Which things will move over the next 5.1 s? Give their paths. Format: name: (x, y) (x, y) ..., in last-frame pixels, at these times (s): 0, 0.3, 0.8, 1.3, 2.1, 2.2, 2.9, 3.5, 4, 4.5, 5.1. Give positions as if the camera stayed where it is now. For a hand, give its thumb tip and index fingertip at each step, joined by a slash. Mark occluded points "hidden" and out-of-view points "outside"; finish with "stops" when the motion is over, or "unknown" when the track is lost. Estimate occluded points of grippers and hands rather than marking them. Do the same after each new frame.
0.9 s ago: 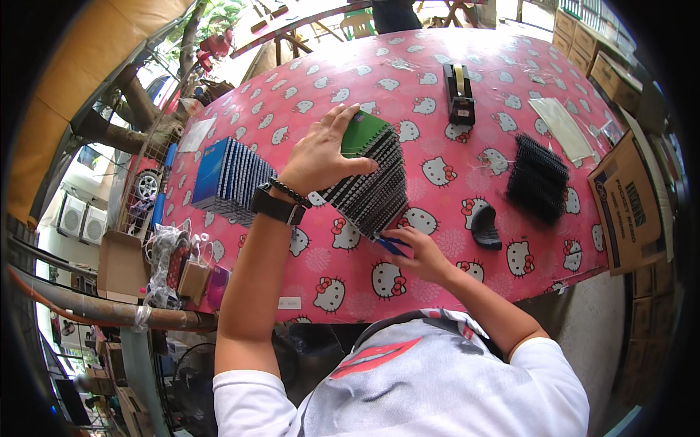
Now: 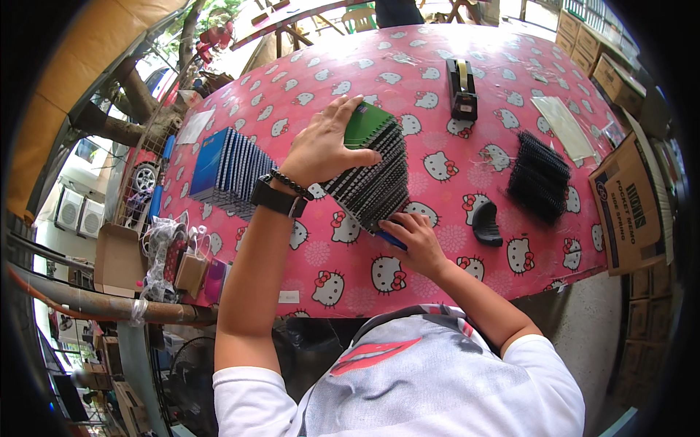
right hand: (389, 247)/(383, 222) (387, 247)/(381, 223) (386, 250)/(383, 224) (385, 251)/(380, 230) (388, 248)/(384, 227) (388, 248)/(383, 227) (390, 249)/(381, 238) (388, 249)/(385, 234) stops

